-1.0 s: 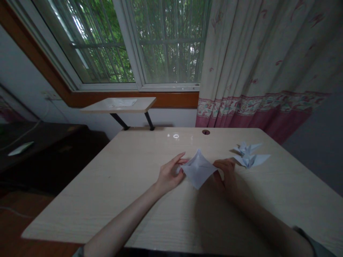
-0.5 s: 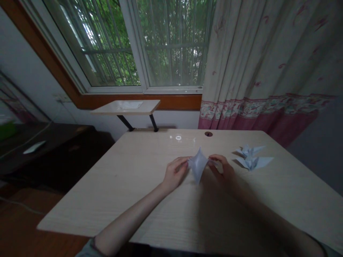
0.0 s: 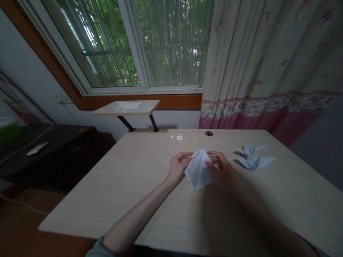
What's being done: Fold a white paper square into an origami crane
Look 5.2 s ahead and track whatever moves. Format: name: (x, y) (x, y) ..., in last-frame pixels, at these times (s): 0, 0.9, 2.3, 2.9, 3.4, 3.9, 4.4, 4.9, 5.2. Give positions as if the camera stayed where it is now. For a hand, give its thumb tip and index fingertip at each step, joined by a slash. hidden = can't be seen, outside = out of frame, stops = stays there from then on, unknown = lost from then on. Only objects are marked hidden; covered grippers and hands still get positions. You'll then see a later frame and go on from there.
white folded origami paper: (200, 170) (198, 174) (197, 168) (198, 166) (197, 164) (195, 166) (196, 166) (198, 168) (200, 168)
left hand: (195, 158)/(194, 155) (189, 167)/(193, 156) (188, 166)/(192, 165) (201, 180)/(197, 163) (188, 171)/(193, 161) (185, 168)/(192, 160) (188, 170)/(194, 160) (199, 176)/(194, 157) (199, 177)/(197, 164)
right hand: (207, 161)/(208, 154) (207, 170)/(199, 166) (208, 172)/(200, 167) (209, 172)/(201, 168) (207, 174)/(199, 171) (202, 177)/(197, 168) (205, 171)/(199, 166) (208, 168)/(203, 159) (211, 162)/(210, 161)

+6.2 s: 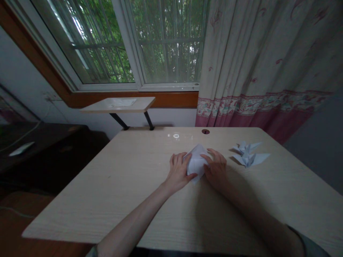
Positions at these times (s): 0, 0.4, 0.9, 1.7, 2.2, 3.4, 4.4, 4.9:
white folded origami paper: (197, 163) (196, 162) (197, 161) (194, 161) (194, 162) (194, 168) (194, 169) (195, 174)
left hand: (196, 175)/(193, 155) (195, 175)/(192, 155) (195, 174)/(192, 154) (194, 169)/(190, 155) (193, 170)/(191, 154) (188, 159)/(187, 162) (185, 157)/(191, 163) (183, 156)/(186, 155)
right hand: (207, 164)/(201, 156) (207, 163)/(202, 157) (213, 162)/(209, 159) (207, 161)/(204, 159) (204, 163)/(202, 160) (202, 166)/(198, 161) (203, 166)/(198, 160) (206, 162)/(204, 151)

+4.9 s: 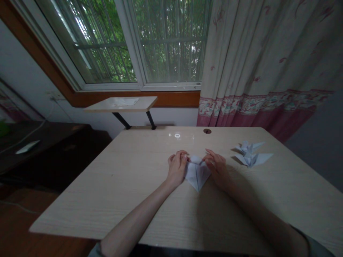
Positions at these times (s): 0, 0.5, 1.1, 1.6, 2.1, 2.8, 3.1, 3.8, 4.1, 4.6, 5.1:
left hand: (185, 156)/(187, 154) (188, 162)/(189, 157) (192, 167)/(194, 163) (192, 165)/(195, 162) (191, 165)/(193, 161) (190, 165)/(193, 161) (194, 171)/(195, 162) (200, 185)/(197, 164) (188, 167)/(194, 161) (188, 169)/(194, 161) (187, 163)/(192, 157)
right hand: (208, 161)/(206, 151) (205, 163)/(201, 157) (205, 167)/(198, 166) (207, 168)/(198, 164) (201, 174)/(197, 163) (202, 170)/(198, 162) (207, 165)/(201, 160) (207, 166)/(200, 162) (207, 166)/(200, 161) (205, 167)/(200, 162) (206, 163)/(203, 161)

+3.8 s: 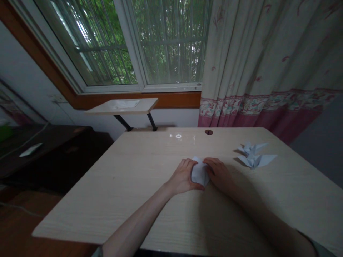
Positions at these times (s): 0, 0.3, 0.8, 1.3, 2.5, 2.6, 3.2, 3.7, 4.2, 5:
white folded origami paper: (199, 173) (199, 174) (199, 173) (199, 176) (199, 171) (199, 170) (195, 166) (195, 164) (196, 167) (197, 168)
left hand: (203, 188)/(199, 165) (190, 169)/(196, 163) (190, 171)/(196, 162) (189, 164)/(194, 159) (201, 183)/(196, 164) (199, 181)/(197, 165) (186, 169)/(196, 165) (194, 174)/(197, 168) (196, 169)/(197, 171) (196, 169)/(196, 170)
right hand: (209, 168)/(202, 163) (209, 168)/(202, 163) (208, 169)/(202, 164) (208, 164)/(205, 163) (209, 169)/(199, 162) (209, 168)/(200, 161) (210, 170)/(200, 163) (207, 171)/(201, 165) (206, 170)/(204, 171) (206, 168)/(204, 170)

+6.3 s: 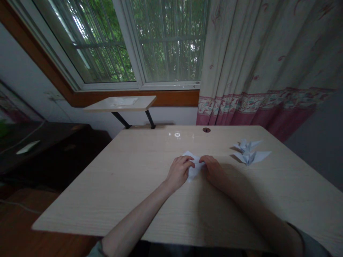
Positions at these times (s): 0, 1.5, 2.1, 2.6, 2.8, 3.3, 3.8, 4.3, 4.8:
left hand: (186, 167)/(195, 168) (192, 171)/(191, 163) (191, 168)/(195, 167) (189, 167)/(198, 167) (186, 168)/(197, 168) (186, 167)/(194, 165) (196, 170)/(195, 166) (194, 167)/(195, 170) (194, 167)/(192, 168)
right hand: (209, 169)/(199, 163) (207, 167)/(199, 167) (209, 166)/(199, 159) (208, 165)/(201, 160) (207, 166)/(201, 165) (204, 170)/(200, 171) (204, 167)/(201, 169) (204, 165)/(202, 168) (203, 164)/(202, 168)

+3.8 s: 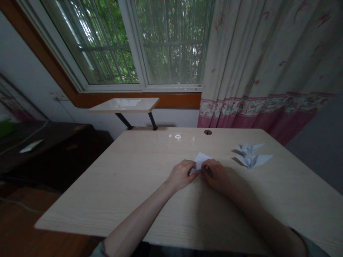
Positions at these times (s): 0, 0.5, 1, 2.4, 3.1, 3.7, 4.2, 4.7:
white folded origami paper: (200, 163) (200, 168) (200, 169) (200, 170) (202, 171) (201, 169) (200, 168) (200, 166)
left hand: (198, 172)/(197, 168) (195, 168)/(196, 172) (196, 168)/(193, 170) (194, 171)/(194, 169) (194, 171)/(197, 166) (195, 171)/(198, 170) (194, 167)/(196, 168) (191, 176)/(196, 170)
right hand: (206, 169)/(202, 171) (206, 167)/(204, 170) (204, 166)/(203, 170) (204, 168)/(204, 170) (209, 168)/(204, 168) (206, 174)/(198, 171) (203, 178)/(197, 168) (204, 176)/(197, 169)

